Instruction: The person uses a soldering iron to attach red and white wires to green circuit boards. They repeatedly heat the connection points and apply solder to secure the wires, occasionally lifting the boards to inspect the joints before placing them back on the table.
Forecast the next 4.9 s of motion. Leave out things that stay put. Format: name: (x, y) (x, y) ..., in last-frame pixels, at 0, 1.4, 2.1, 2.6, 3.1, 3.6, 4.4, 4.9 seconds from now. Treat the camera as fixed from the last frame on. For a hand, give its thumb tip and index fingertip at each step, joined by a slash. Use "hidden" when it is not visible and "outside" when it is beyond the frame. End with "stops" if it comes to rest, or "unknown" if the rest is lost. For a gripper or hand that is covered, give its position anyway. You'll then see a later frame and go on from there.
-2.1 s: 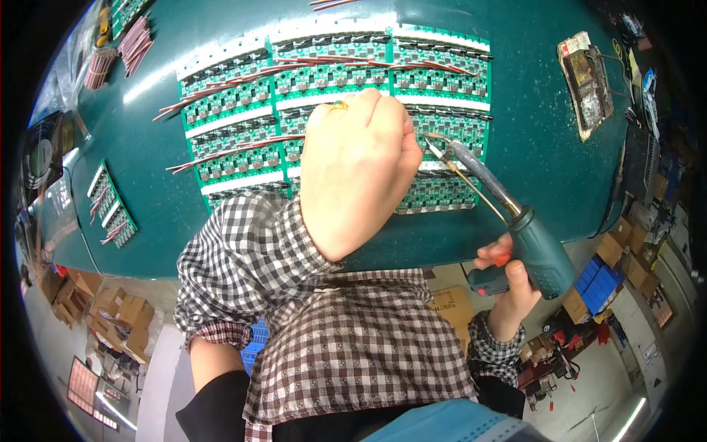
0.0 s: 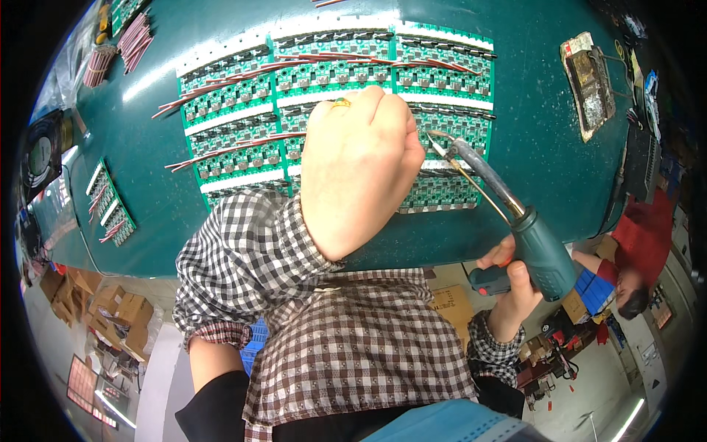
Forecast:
green soldering gun: (532, 238) (554, 229) (577, 198) (576, 201) (586, 214) hidden hidden hidden
green circuit board panel: (444, 117) (444, 117) (444, 117) (448, 122) (471, 127) (592, 121) (607, 135) (604, 138)
right hand: (511, 265)/(505, 238) (549, 254)/(528, 225) (582, 217)/(553, 198) (582, 219)/(553, 197) (590, 227)/(573, 209) (590, 215)/(570, 196) (590, 212)/(570, 192) (592, 210)/(573, 191)

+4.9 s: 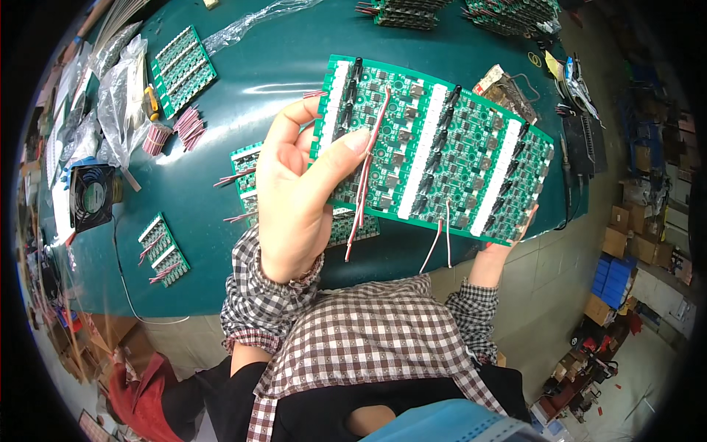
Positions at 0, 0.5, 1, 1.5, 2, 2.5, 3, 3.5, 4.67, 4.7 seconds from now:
green soldering gun: hidden hidden hidden hidden (531, 175) (526, 192) (512, 197) (547, 205) hidden hidden
green circuit board panel: (439, 149) (439, 152) (439, 155) (456, 169) (445, 171) (401, 172) (396, 169) (397, 145) (406, 156) (407, 157)
right hand: (538, 201)/(516, 193) (536, 202)/(519, 185) (537, 203)/(516, 178) (536, 198)/(509, 169) (533, 201)/(509, 185) (536, 207)/(512, 198) (522, 213)/(495, 204) (552, 219)/(532, 207) (544, 206)/(523, 197) (544, 206)/(523, 197)

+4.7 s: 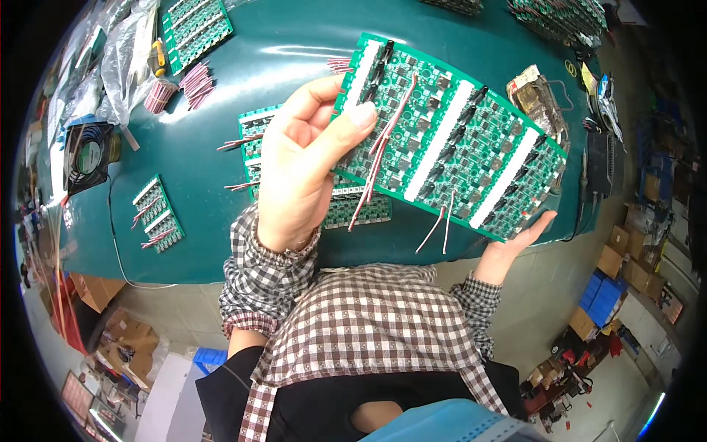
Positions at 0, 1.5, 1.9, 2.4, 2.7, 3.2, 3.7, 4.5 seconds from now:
green soldering gun: hidden (530, 200) (530, 200) (516, 201) (512, 201) (527, 203) (513, 199) (538, 197)
green circuit board panel: (455, 141) (423, 156) stops
left hand: (369, 113)/(362, 79) (422, 106)/(427, 86) (421, 104)/(425, 86) (402, 106)/(408, 86) (399, 103)/(404, 86) (417, 139)/(421, 123) (405, 122)/(415, 120) (354, 86)/(346, 81)
right hand: (555, 211)/(535, 198) (537, 215)/(514, 202) (538, 216)/(514, 202) (526, 220)/(497, 205) (523, 222)/(493, 207) (528, 229)/(498, 206) (509, 226)/(482, 204) (539, 219)/(512, 201)

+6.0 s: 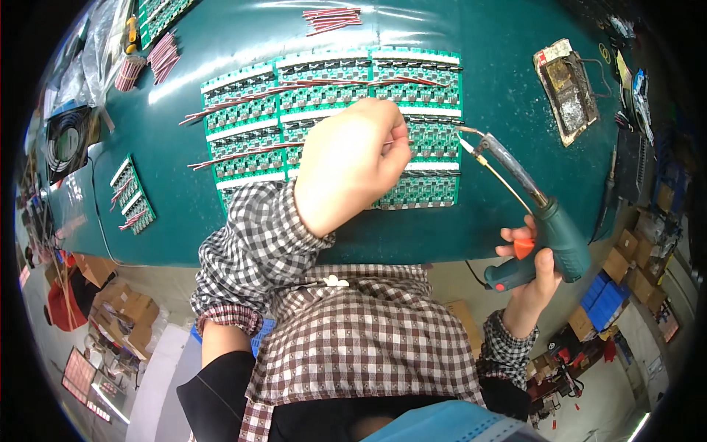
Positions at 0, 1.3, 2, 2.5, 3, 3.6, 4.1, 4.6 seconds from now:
green soldering gun: (553, 223) (541, 221) (542, 213) (540, 211) (536, 212) (533, 213) stops
right hand: (546, 251)/(534, 213) (533, 247)/(522, 217) (534, 240)/(519, 217) (531, 238)/(518, 217) (521, 243)/(516, 217) (519, 244)/(513, 219) (517, 245)/(511, 222) (515, 245)/(508, 223)

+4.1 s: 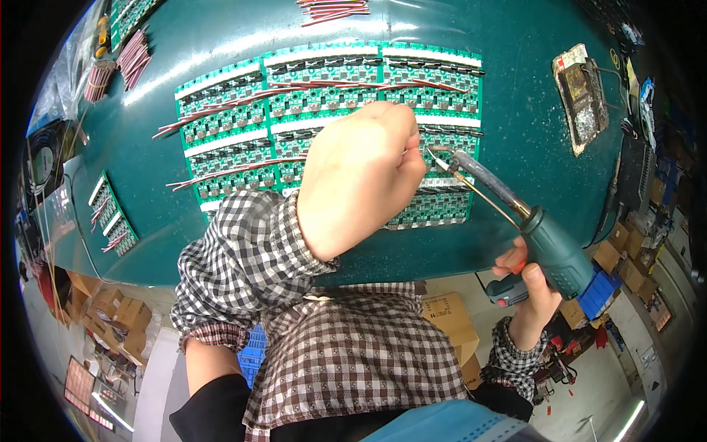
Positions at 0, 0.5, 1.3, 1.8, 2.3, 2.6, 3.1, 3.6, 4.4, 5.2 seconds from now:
right hand: (526, 266)/(519, 238) (523, 267)/(515, 239) (524, 270)/(520, 237) (525, 273)/(518, 242) (522, 271)/(515, 244) (520, 272)/(514, 243) (516, 271)/(511, 245) (513, 271)/(512, 245) (508, 269)/(512, 239) (515, 277)/(514, 245)

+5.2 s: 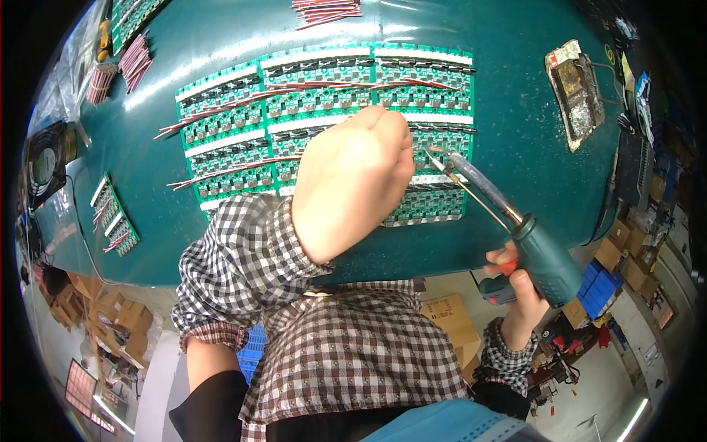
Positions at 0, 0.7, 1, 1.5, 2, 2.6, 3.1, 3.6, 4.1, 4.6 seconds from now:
green soldering gun: (534, 241) (530, 242) (530, 242) (528, 242) (526, 242) (530, 241) (546, 233) (543, 169) (561, 172) (553, 166)
right hand: (513, 274)/(512, 243) (510, 276)/(507, 240) (507, 274)/(506, 247) (503, 272)/(505, 250) (499, 273)/(502, 255) (503, 273)/(504, 253) (534, 262)/(520, 232) (557, 199)/(515, 167) (568, 195)/(533, 174) (562, 186)/(527, 169)

